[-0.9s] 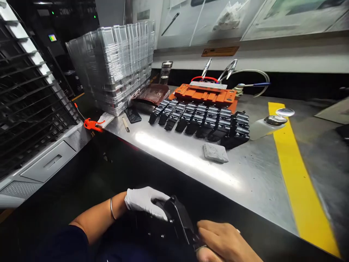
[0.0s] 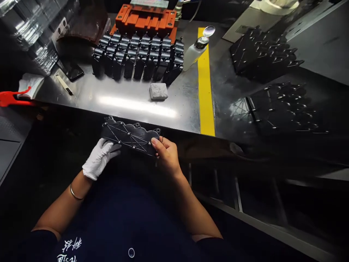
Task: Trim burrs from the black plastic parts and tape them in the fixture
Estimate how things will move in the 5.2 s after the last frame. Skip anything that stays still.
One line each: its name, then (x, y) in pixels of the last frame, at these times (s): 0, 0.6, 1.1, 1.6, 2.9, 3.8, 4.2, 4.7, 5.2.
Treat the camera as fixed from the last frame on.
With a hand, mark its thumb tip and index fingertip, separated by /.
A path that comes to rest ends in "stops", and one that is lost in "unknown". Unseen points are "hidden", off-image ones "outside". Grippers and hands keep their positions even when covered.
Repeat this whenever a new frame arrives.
black plastic part: (131, 137) (120, 147) (118, 147) (123, 154) (121, 153) (130, 146) (119, 147) (122, 149) (122, 154)
slim trimming knife: (143, 154) (141, 144) (145, 151) (142, 149) (145, 162) (168, 151) (162, 155) (162, 153) (148, 175)
left hand: (113, 140)/(111, 133) (119, 144)/(124, 141) (117, 146)/(122, 143) (123, 154)/(126, 151) (123, 153)/(127, 151) (125, 161)/(126, 155) (121, 146)/(122, 140) (123, 152)/(125, 147) (129, 171)/(133, 161)
right hand: (147, 140)/(148, 149) (141, 147)/(141, 148) (146, 150)/(146, 153) (144, 149)/(143, 154) (137, 173)/(146, 168) (150, 151)/(151, 140) (145, 151)/(144, 153) (150, 147)/(150, 150) (139, 190)/(152, 177)

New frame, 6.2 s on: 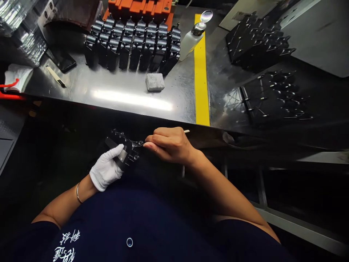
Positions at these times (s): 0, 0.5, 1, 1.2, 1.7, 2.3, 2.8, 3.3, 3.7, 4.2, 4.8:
black plastic part: (124, 147) (119, 141) (116, 140) (121, 142) (119, 142) (119, 143) (119, 143) (119, 142) (120, 143) (120, 144) (100, 138)
slim trimming knife: (166, 138) (154, 150) (149, 148) (148, 148) (144, 146) (143, 147) (145, 148) (145, 145) (146, 147) (144, 144) (138, 150)
left hand: (121, 148)/(127, 142) (114, 142)/(116, 137) (116, 142)/(123, 132) (118, 142)/(124, 135) (116, 143)/(118, 138) (118, 145)/(124, 137) (120, 146)/(125, 138) (125, 148)/(127, 145) (120, 147)/(123, 140) (121, 146)/(125, 140) (120, 146)/(117, 136)
right hand: (144, 145)/(149, 147) (154, 148)/(150, 158) (139, 140)/(135, 146) (144, 140)/(137, 145) (144, 148)/(137, 148) (143, 149)/(136, 150) (146, 149)/(138, 150) (148, 142)/(141, 142) (149, 148)/(140, 148) (144, 146)/(137, 145) (139, 151)/(136, 159)

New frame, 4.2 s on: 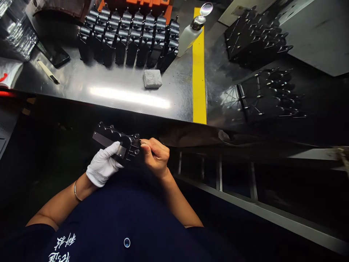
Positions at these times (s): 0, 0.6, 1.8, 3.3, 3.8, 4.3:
black plastic part: (116, 143) (95, 137) (99, 139) (113, 145) (116, 146) (120, 147)
slim trimming knife: (141, 143) (134, 149) (151, 151) (160, 151) (164, 149) (165, 149)
left hand: (117, 145)/(121, 139) (116, 145)/(113, 135) (118, 146)/(117, 143) (125, 151)/(126, 145) (123, 148)/(126, 147) (126, 148)/(129, 150)
right hand: (141, 145)/(133, 144) (135, 151)/(132, 159) (137, 146)/(135, 150) (139, 162)/(149, 166) (136, 172)/(147, 159) (135, 167)/(154, 163)

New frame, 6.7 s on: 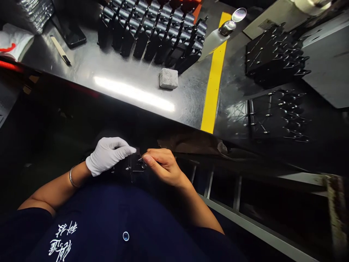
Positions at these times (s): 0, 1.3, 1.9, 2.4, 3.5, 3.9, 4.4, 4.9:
black plastic part: (124, 163) (126, 165) (128, 162) (127, 157) (122, 149) (124, 148) (129, 158) (128, 139)
slim trimming knife: (143, 157) (150, 165) (150, 159) (148, 156) (142, 146) (144, 153) (148, 161) (150, 158)
left hand: (137, 148)/(131, 154) (140, 151)/(133, 156) (137, 143)/(129, 150) (135, 137)/(128, 146) (131, 127)/(124, 143) (132, 126)/(122, 142) (138, 136)/(128, 145) (124, 118)/(125, 127)
right hand: (145, 158)/(151, 171) (153, 167)/(157, 179) (141, 169)/(148, 162) (143, 162)/(149, 159) (145, 148)/(143, 152) (148, 153)/(144, 159) (150, 168)/(155, 179) (133, 164)/(140, 156)

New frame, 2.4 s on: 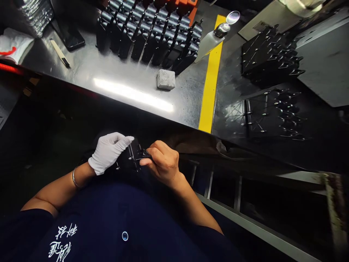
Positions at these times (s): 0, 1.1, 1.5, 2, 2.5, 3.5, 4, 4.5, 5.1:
black plastic part: (125, 156) (121, 149) (123, 148) (128, 158) (126, 139) (125, 75) stops
slim trimming knife: (146, 156) (141, 145) (142, 152) (146, 160) (147, 158) (167, 72) (174, 127) (141, 154) (104, 104)
red air blow gun: (7, 65) (7, 65) (7, 65) (7, 65) (7, 65) (7, 65) (60, 116) (96, 150) (50, 138)
left hand: (133, 136)/(126, 146) (129, 127)/(123, 142) (130, 126)/(120, 142) (135, 136)/(126, 145) (122, 118)/(123, 127) (58, 88)/(48, 88) unknown
right hand: (141, 161)/(147, 159) (143, 147)/(141, 152) (146, 152)/(142, 158) (148, 167)/(153, 178) (131, 164)/(138, 155) (159, 65)/(163, 61) (165, 120)/(162, 116) (131, 139)/(131, 144) (92, 102)/(94, 109)

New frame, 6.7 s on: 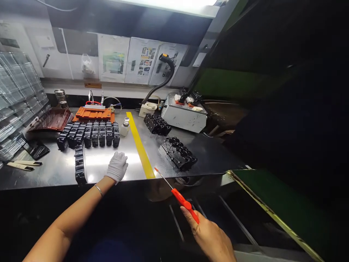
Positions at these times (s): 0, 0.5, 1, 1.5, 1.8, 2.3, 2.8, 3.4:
black plastic part: (80, 164) (80, 164) (78, 174) (51, 233) (56, 231) (54, 217) (62, 223) (64, 226)
red air blow gun: (184, 203) (176, 195) (147, 224) (99, 239) (92, 227) (102, 214) (92, 236) (102, 215)
left hand: (126, 163)/(127, 159) (127, 164)/(126, 157) (80, 183)/(79, 171) (54, 215)/(57, 224) (57, 213)/(60, 220) (56, 225)/(57, 215) (68, 206)/(66, 208) (69, 216)/(67, 210)
right hand: (183, 208)/(189, 225) (176, 197)/(181, 212) (150, 231)/(153, 242) (104, 232)/(118, 238) (99, 227)/(111, 233) (108, 220)/(116, 231) (98, 241)/(111, 247) (106, 220)/(116, 229)

